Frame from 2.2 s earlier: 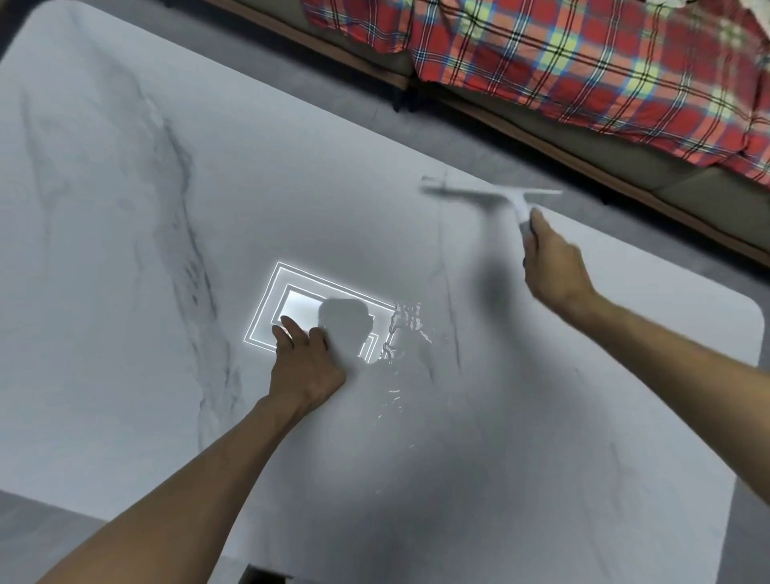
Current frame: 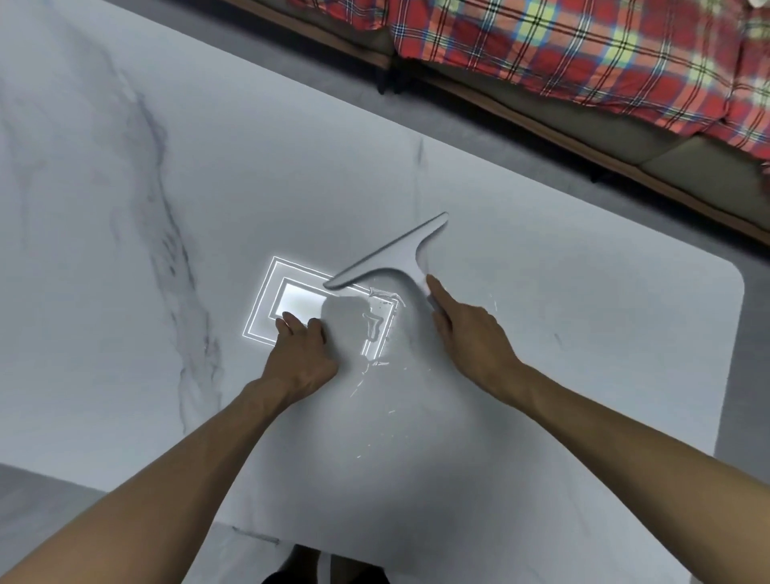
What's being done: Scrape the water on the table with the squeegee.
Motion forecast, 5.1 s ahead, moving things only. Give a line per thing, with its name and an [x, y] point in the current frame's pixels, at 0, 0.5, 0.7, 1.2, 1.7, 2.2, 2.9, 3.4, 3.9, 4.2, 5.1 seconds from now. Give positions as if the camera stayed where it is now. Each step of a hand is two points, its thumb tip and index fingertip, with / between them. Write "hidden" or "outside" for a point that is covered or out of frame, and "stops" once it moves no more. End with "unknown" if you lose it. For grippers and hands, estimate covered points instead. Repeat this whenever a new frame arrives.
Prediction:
white squeegee: [404, 258] [505, 314] [518, 222] [380, 276] [467, 420] [180, 558] [409, 443] [341, 534] [318, 561] [471, 548] [481, 570]
left hand: [308, 349]/[303, 335] [302, 386]/[308, 362] [291, 395]/[294, 368] [280, 404]/[284, 377] [257, 491]/[267, 471] [150, 502]/[147, 484] [274, 523]/[277, 493] [223, 522]/[221, 497] [253, 541]/[250, 511] [315, 553]/[313, 516] [363, 557]/[362, 525]
right hand: [438, 302]/[430, 265] [535, 344]/[531, 318] [522, 237]/[512, 242] [409, 322]/[406, 289] [514, 473]/[504, 432] [239, 547]/[219, 514] [475, 478]/[457, 449] [413, 564]/[391, 512] [391, 572]/[369, 537] [545, 582]/[515, 537] [554, 578]/[522, 546]

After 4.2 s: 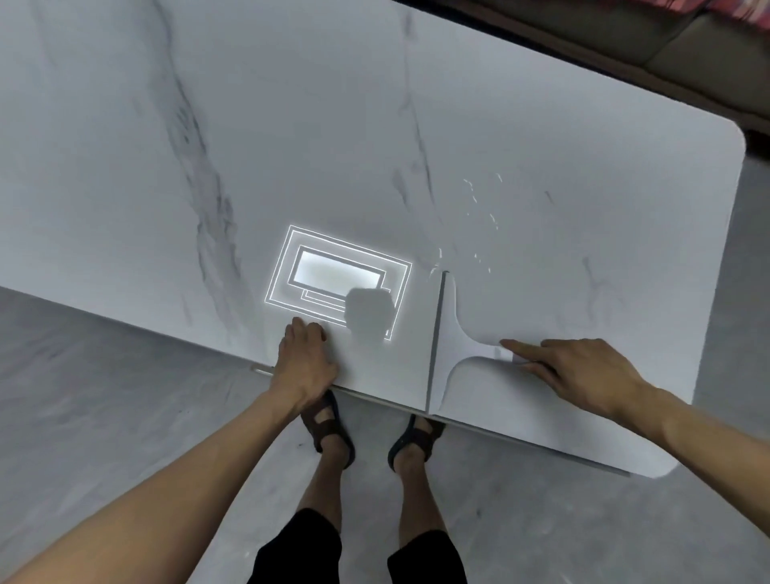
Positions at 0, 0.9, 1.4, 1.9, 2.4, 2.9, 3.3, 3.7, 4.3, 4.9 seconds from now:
white squeegee: [460, 347] [470, 368] [501, 379] [390, 345] [546, 271] [414, 252] [443, 216] [582, 171] [577, 78] [658, 63]
left hand: [322, 365]/[320, 341] [365, 373]/[364, 351] [362, 363]/[357, 340] [347, 341]/[337, 323] [391, 279]/[389, 285] [360, 227]/[355, 228] [387, 227]/[386, 217] [458, 210]/[443, 200] [446, 240]/[438, 231] [471, 214]/[451, 207]
right hand: [526, 359]/[501, 336] [537, 366]/[509, 349] [565, 369]/[530, 354] [441, 324]/[418, 318] [617, 291]/[593, 275] [467, 244]/[444, 238] [507, 204]/[483, 200] [652, 177]/[628, 165] [606, 122]/[603, 104] [669, 87]/[660, 78]

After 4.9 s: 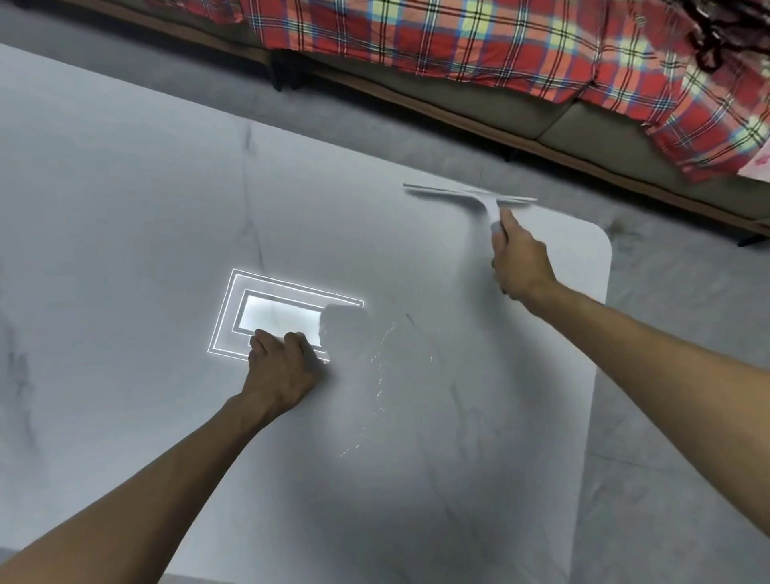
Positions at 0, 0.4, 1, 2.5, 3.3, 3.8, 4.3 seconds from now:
white squeegee: [488, 202] [488, 322] [558, 259] [499, 246] [482, 444] [222, 565] [122, 481]
left hand: [306, 365]/[293, 347] [349, 364]/[343, 341] [347, 358]/[336, 341] [335, 374]/[336, 354] [278, 508]/[278, 478] [139, 481]/[131, 486] [102, 523]/[92, 512]
right hand: [498, 231]/[496, 213] [515, 373]/[511, 336] [556, 303]/[564, 279] [492, 283]/[492, 266] [519, 493]/[512, 452] [283, 571]/[266, 527] [177, 469]/[172, 446]

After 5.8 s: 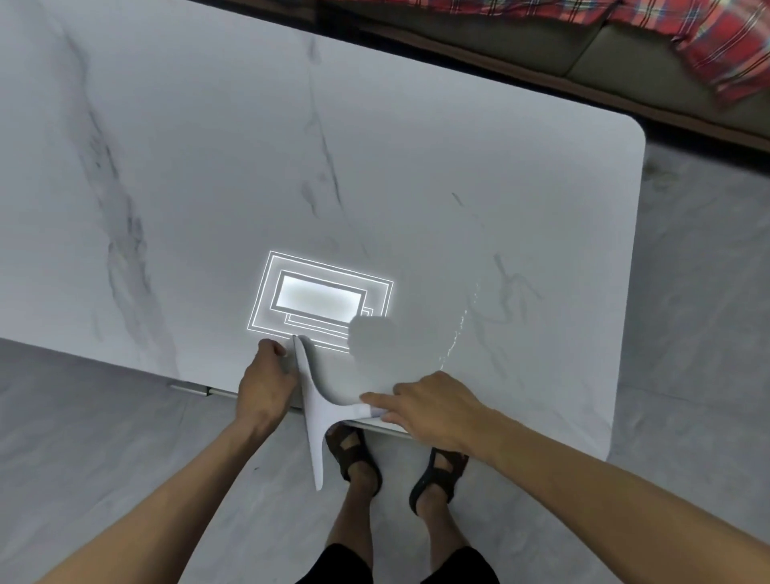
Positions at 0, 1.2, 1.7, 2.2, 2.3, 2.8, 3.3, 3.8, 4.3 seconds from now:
white squeegee: [327, 413] [430, 414] [474, 306] [486, 220] [456, 196] [554, 266] [641, 237] [591, 149] [446, 240]
left hand: [292, 370]/[284, 358] [368, 353]/[365, 357] [372, 346]/[376, 342] [394, 346]/[387, 329] [399, 349]/[388, 331] [408, 351]/[391, 330] [441, 384]/[432, 367] [418, 376]/[415, 364] [416, 388]/[411, 378]
right hand: [387, 413]/[364, 392] [481, 403]/[455, 389] [534, 313]/[513, 300] [525, 238]/[514, 227] [492, 220]/[483, 205] [604, 299]/[595, 280] [629, 255]/[609, 256] [567, 177]/[566, 184] [490, 268]/[469, 242]

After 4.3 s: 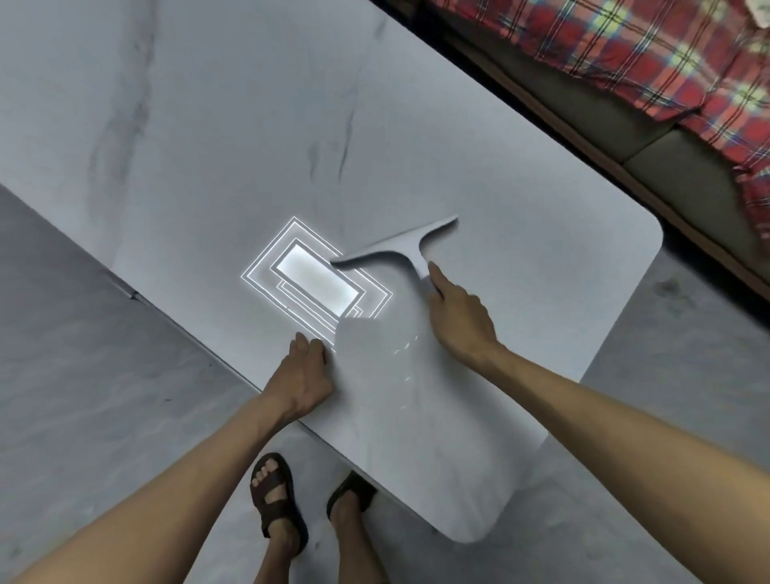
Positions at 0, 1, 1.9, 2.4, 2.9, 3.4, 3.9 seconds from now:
white squeegee: [409, 246] [295, 442] [391, 365] [407, 260] [494, 466] hidden hidden
left hand: [322, 378]/[322, 365] [240, 528]/[236, 520] [335, 467]/[329, 449] [349, 466]/[343, 447] outside unknown
right hand: [439, 290]/[432, 257] [356, 464]/[347, 438] [448, 374]/[444, 373] [431, 281]/[437, 302] [538, 505]/[546, 536] unknown

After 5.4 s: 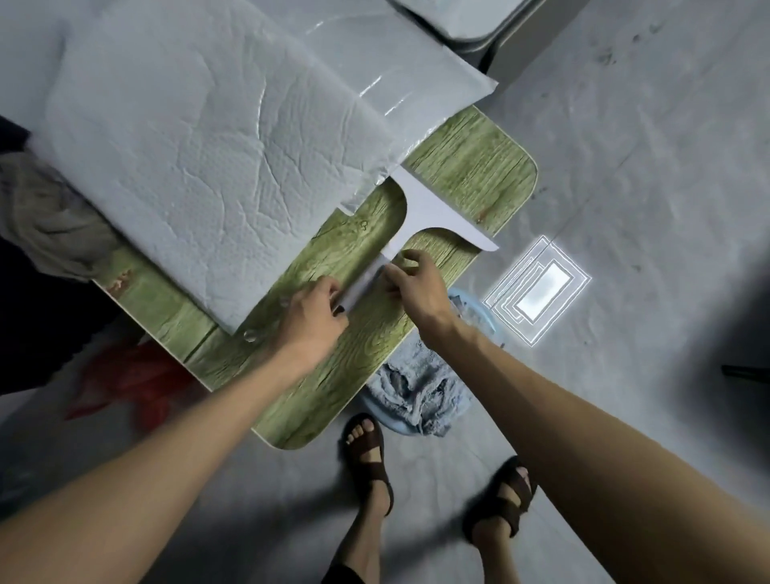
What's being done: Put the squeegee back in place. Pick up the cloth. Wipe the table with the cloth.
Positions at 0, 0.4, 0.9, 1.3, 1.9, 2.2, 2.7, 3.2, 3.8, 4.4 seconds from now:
gray-blue cloth: [419, 383] [429, 367] [444, 388] outside hidden hidden outside outside outside outside
left hand: [340, 315]/[339, 288] [401, 380]/[408, 366] [459, 396]/[446, 337] outside unknown
right hand: [391, 264]/[399, 256] [448, 337]/[473, 321] [488, 409]/[490, 396] outside unknown

